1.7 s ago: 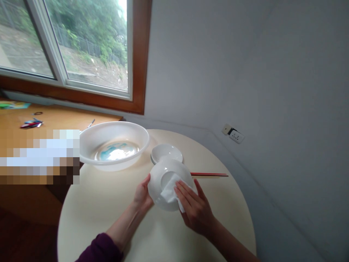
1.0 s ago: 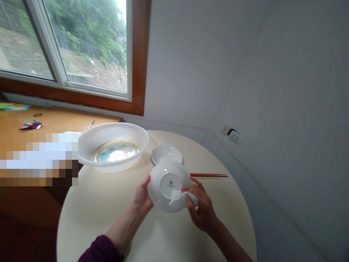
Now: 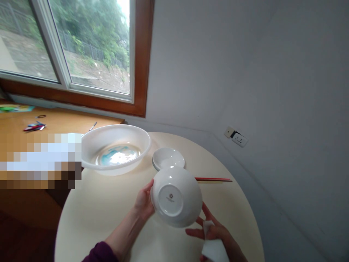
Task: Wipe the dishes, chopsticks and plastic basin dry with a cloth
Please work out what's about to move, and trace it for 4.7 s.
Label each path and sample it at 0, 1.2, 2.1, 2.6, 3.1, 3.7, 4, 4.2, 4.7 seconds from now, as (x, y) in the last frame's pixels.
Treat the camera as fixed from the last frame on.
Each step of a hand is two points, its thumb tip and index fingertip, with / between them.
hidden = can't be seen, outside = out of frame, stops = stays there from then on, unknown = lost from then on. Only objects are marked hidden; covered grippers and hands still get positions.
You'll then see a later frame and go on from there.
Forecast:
white bowl with red flower: (177, 196) (187, 181) (173, 152) (170, 157) stops
white wiping cloth: (214, 246) (204, 232) (176, 172) hidden hidden hidden hidden hidden hidden
left hand: (156, 181)/(163, 180) (156, 179)/(162, 179) (162, 186)/(155, 197) (164, 188)/(154, 199) stops
right hand: (207, 234)/(194, 198) (204, 200)/(189, 202) (174, 166)/(171, 165) (172, 168)/(169, 168) (172, 168)/(169, 169) (173, 169)/(170, 171) (172, 169)/(170, 171) (172, 169)/(170, 171) (176, 169)/(173, 172)

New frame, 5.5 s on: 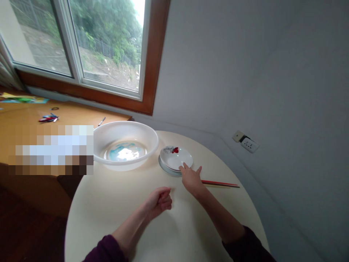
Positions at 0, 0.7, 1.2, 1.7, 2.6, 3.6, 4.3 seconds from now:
white wiping cloth: hidden hidden hidden (185, 191) (173, 196) (164, 190) (161, 191)
red chopstick: (220, 183) (220, 183) (220, 183) (220, 183) (220, 183) (220, 183) (218, 192)
left hand: (171, 188)/(160, 198) (171, 188)/(160, 198) (171, 188)/(160, 198) (174, 189)/(169, 194) (173, 189)/(175, 186) (164, 187)/(164, 180) (160, 189)/(162, 182)
right hand: (187, 173)/(179, 170) (184, 173)/(179, 171) (185, 175)/(179, 172) (188, 175)/(182, 167) (186, 187)/(183, 186) (202, 191)/(203, 182) (192, 192)/(191, 187)

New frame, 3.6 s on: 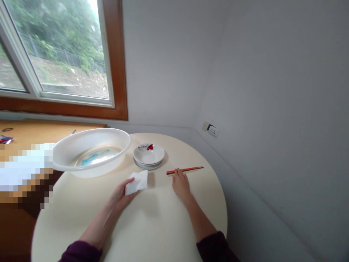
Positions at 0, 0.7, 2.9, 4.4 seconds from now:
red chopstick: (185, 170) (182, 172) (165, 178) (162, 172)
left hand: (136, 180)/(137, 175) (132, 182)/(134, 177) (133, 179)/(136, 178) (137, 185)/(134, 182)
right hand: (174, 177)/(176, 169) (165, 179)/(165, 175) (150, 194)/(150, 192) (157, 191)/(154, 192)

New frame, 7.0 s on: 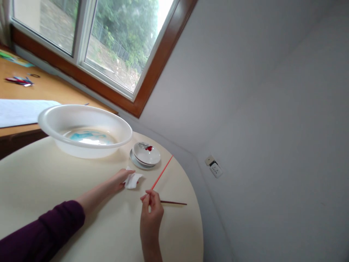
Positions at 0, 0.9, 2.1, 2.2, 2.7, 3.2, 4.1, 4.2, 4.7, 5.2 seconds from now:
white wiping cloth: (134, 180) (115, 193) (91, 175) (92, 176) (104, 178) (114, 195) (116, 197) (116, 197) (119, 189) (124, 191)
red chopstick: (160, 175) (126, 170) (118, 188) (121, 187) (132, 187) (149, 202) (156, 202) (156, 202) (161, 190) (120, 180)
left hand: (136, 171)/(136, 174) (124, 181)/(128, 184) (96, 153)/(84, 166) (96, 155)/(84, 166) (104, 167)/(109, 167) (120, 180)/(127, 182) (121, 185)/(125, 184) (121, 186)/(125, 185) (117, 180)/(122, 180) (122, 187)/(128, 187)
right hand: (147, 195)/(144, 193) (115, 208)/(112, 207) (136, 198)/(137, 200) (140, 195)/(141, 198) (153, 191)/(155, 194) (133, 195)/(133, 193) (137, 195)/(134, 198) (134, 196)/(133, 198) (137, 198)/(131, 203) (125, 202)/(120, 210)

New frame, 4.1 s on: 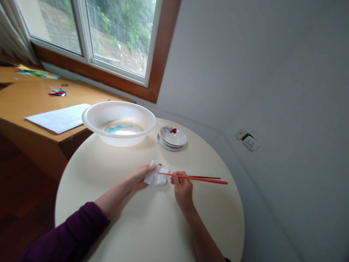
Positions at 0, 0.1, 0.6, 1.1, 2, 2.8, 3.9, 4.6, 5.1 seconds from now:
white wiping cloth: (156, 175) (156, 176) (157, 170) (163, 171) (148, 174) (137, 165) (134, 160) (136, 161) (141, 166)
red chopstick: (193, 178) (193, 179) (196, 168) (157, 162) (143, 163) (159, 171) (162, 171) (170, 164) (169, 165)
left hand: (158, 166)/(161, 165) (159, 167)/(161, 166) (153, 162)/(157, 162) (160, 167)/(166, 167) (158, 162)/(146, 172) (141, 151)/(131, 158) (144, 153)/(135, 156) (137, 152)/(132, 155) (151, 156)/(148, 159)
right hand: (175, 174)/(172, 176) (172, 174)/(171, 176) (176, 176)/(171, 180) (166, 179)/(163, 186) (159, 182)/(161, 191) (174, 178)/(179, 188) (183, 171)/(182, 175) (191, 169)/(190, 172) (190, 169)/(189, 171)

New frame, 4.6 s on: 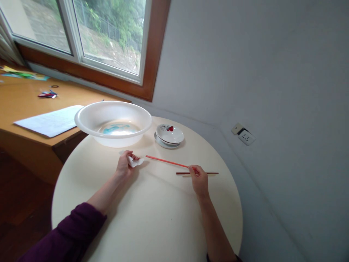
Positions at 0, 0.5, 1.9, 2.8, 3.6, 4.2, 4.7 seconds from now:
white wiping cloth: (134, 161) (139, 165) (141, 165) (144, 162) (144, 163) (144, 161) (143, 167)
dark brown chopstick: (197, 173) (197, 173) (198, 173) (197, 173) (191, 170) (189, 170) (188, 160)
left hand: (134, 152)/(130, 155) (149, 155)/(145, 158) (152, 159)/(149, 160) (145, 163)/(144, 165) (146, 163)/(144, 165) (146, 160)/(145, 161) (145, 153)/(148, 155)
right hand: (189, 166)/(188, 169) (189, 166)/(188, 168) (177, 175)/(173, 174) (178, 176)/(174, 176) (173, 174)/(169, 175) (174, 173)/(168, 173) (179, 176)/(172, 173)

